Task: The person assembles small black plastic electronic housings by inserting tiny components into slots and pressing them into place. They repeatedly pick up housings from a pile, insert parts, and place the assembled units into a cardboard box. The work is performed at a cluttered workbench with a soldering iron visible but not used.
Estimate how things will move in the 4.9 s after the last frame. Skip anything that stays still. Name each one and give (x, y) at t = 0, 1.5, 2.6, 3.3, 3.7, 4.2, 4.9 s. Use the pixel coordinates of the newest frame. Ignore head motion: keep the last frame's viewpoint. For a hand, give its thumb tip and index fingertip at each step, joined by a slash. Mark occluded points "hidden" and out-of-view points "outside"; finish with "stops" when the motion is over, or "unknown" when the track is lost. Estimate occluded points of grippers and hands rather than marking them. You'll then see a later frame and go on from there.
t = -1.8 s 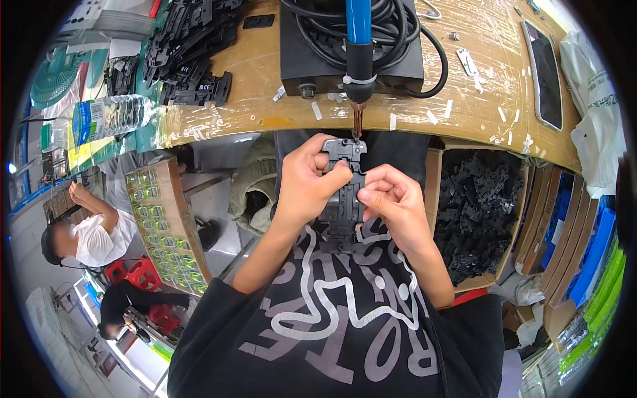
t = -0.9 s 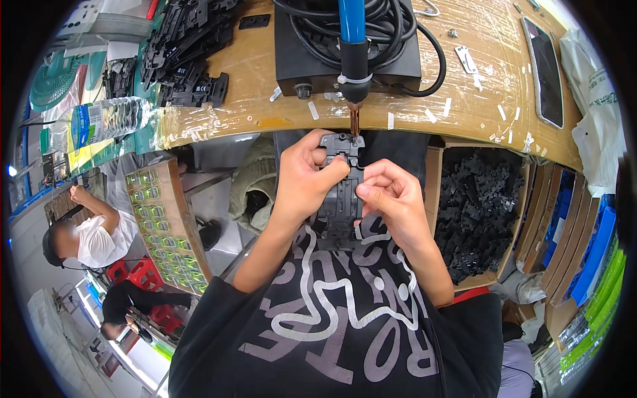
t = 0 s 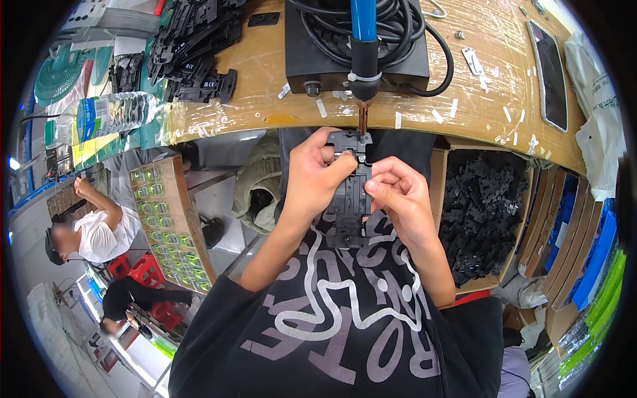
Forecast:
black plastic housing: (350, 189) (354, 189) (481, 208) hidden hidden hidden hidden
black plastic housing: (204, 88) (204, 88) (204, 88) (204, 88) (204, 88) (146, 126) (337, 238)
left hand: (351, 155)/(353, 133) (352, 159)/(356, 136) (226, 143)/(237, 134) (207, 102)/(201, 71) (210, 111)/(215, 89) (132, 132)/(120, 116) (363, 229)/(380, 210)
right hand: (370, 183)/(368, 175) (372, 183)/(370, 175) (488, 221)/(487, 220) (568, 170)/(574, 164) (533, 22)/(534, 24) (532, 11)/(532, 8) (438, 190)/(454, 183)

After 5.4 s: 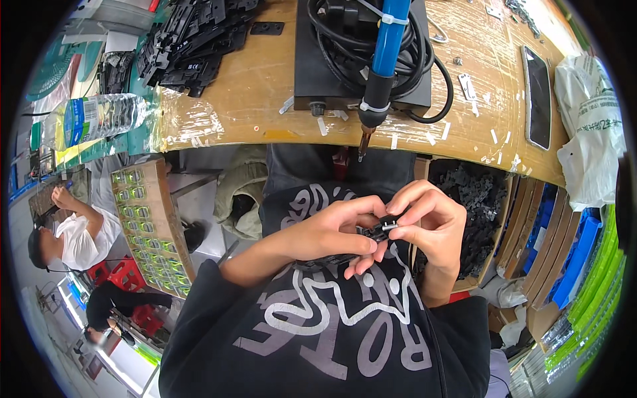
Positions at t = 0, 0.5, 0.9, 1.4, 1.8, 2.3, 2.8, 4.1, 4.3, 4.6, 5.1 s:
black plastic housing: (350, 244) (350, 234) (354, 255) (346, 212) stops
left hand: (377, 248)/(387, 231) (378, 242)/(377, 230) (374, 216)/(388, 225) (350, 189)/(353, 176) (354, 187)/(357, 170) (354, 187)/(357, 170) (353, 186)/(354, 172) (352, 180)/(354, 163) (353, 180)/(354, 164) unknown
right hand: (390, 233)/(404, 223) (387, 221)/(396, 214) (394, 231)/(399, 223) (372, 201)/(367, 180) (365, 219)/(364, 205) (364, 220)/(363, 205) (365, 220)/(363, 201) (364, 210)/(359, 192) (365, 210)/(359, 193) (365, 212)/(361, 196) (363, 215)/(361, 199)

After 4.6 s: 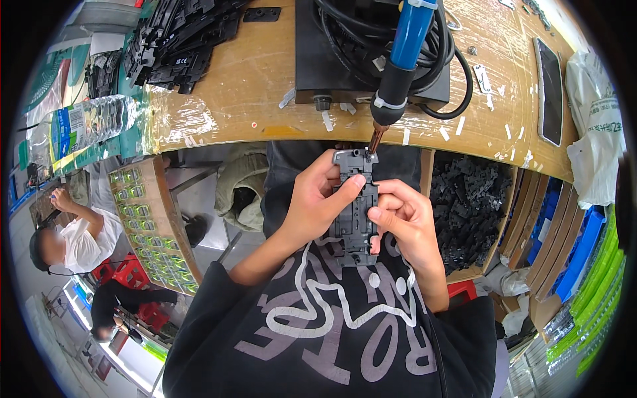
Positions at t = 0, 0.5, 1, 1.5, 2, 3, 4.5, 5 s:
black plastic housing: (356, 208) (355, 210) (369, 202) hidden hidden hidden hidden hidden
black plastic housing: hidden hidden hidden hidden hidden (173, 198) (339, 257) (341, 258)
right hand: (373, 211)/(368, 194) (371, 215)/(368, 197) (384, 206)/(382, 189) (472, 192)/(471, 188) (497, 210)/(497, 208) (532, 12)/(534, 13) (404, 231)/(409, 226) (403, 229)/(408, 224)

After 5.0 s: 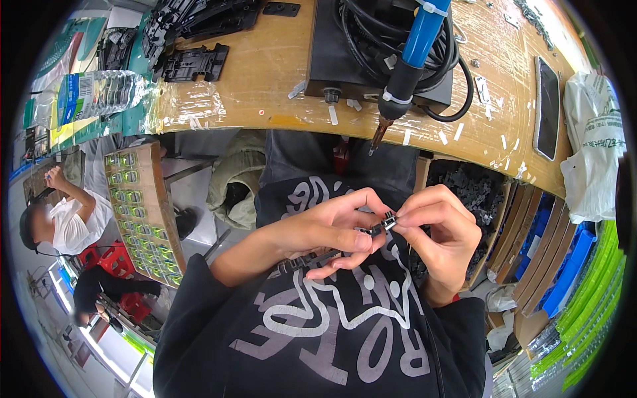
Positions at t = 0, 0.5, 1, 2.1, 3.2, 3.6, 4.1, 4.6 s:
small silver metal clip: (390, 223) (389, 217) (389, 215) (388, 216) (404, 217) (394, 226) (393, 226) (391, 221)
left hand: (370, 240)/(387, 219) (375, 237)/(385, 211) (376, 233)/(384, 215) (378, 233)/(382, 218) (379, 235)/(385, 234) (376, 224)/(387, 234) (383, 241)/(383, 232) (382, 234)/(381, 228)
right hand: (399, 225)/(405, 219) (401, 219)/(405, 215) (400, 215)/(405, 213) (400, 217)/(405, 215) (412, 226)/(419, 221) (407, 228)/(409, 226) (405, 227)/(409, 223) (405, 222)/(410, 219)

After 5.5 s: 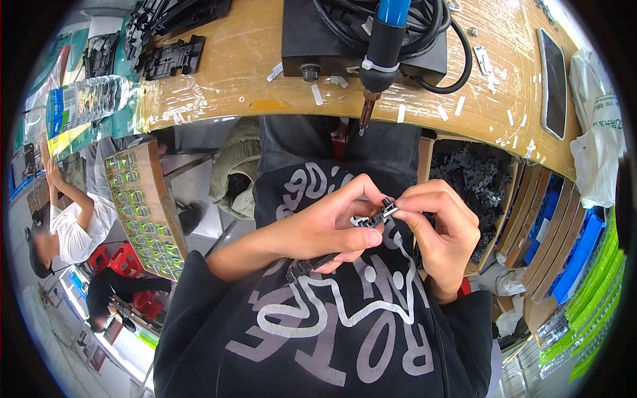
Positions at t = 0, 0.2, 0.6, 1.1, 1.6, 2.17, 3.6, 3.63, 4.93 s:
black plastic housing: (338, 246) (339, 244) (343, 239) (344, 242) (344, 247) (340, 195) (348, 195) (348, 194) (348, 188)
left hand: (381, 235)/(383, 209) (380, 242)/(384, 207) (372, 256)/(381, 208) (370, 264)/(381, 217) (376, 230)/(389, 206) (346, 157)/(345, 150) (355, 152)/(353, 147) (355, 152)/(352, 146) (354, 142)/(357, 130)
right hand: (401, 210)/(408, 203) (397, 212)/(406, 205) (395, 218)/(398, 200) (393, 227)/(395, 209) (399, 225)/(401, 210) (364, 203)/(361, 185) (368, 199)/(366, 186) (368, 199)/(366, 185) (369, 188)/(366, 178)

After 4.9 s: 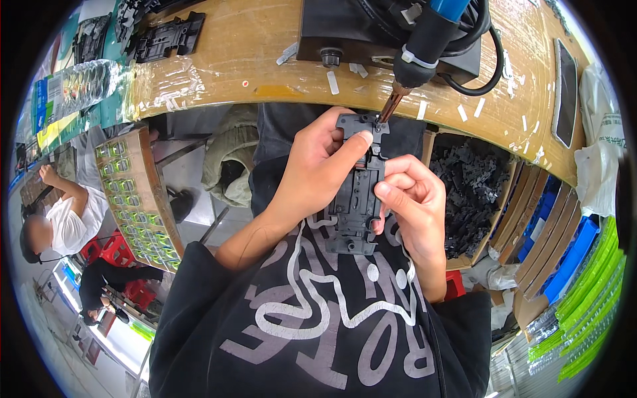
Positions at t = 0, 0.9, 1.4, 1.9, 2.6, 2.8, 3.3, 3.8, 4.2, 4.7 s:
black plastic housing: (169, 39) (169, 39) (169, 39) (162, 31) (103, 127) (145, 126) (252, 143) (315, 184) (309, 187) (323, 207)
small silver metal clip: hidden hidden hidden hidden hidden hidden hidden hidden (434, 218) (418, 196)
left hand: (368, 136)/(369, 123) (364, 138)/(365, 127) (168, 77)/(162, 45) (164, 45)/(161, 32) (77, 141)/(94, 113) (111, 116)/(141, 101) (244, 138)/(254, 106) (326, 194)/(328, 139) (316, 214)/(288, 161) (339, 235)/(299, 204)
right hand: (381, 186)/(378, 175) (380, 182)/(380, 174) (464, 203)/(460, 202) (577, 174)/(583, 171) (549, 16)/(551, 20) (547, 17)/(551, 16) (548, 15)/(551, 20) (584, 83)/(587, 77) (416, 223)/(446, 216) (419, 203)/(441, 200)

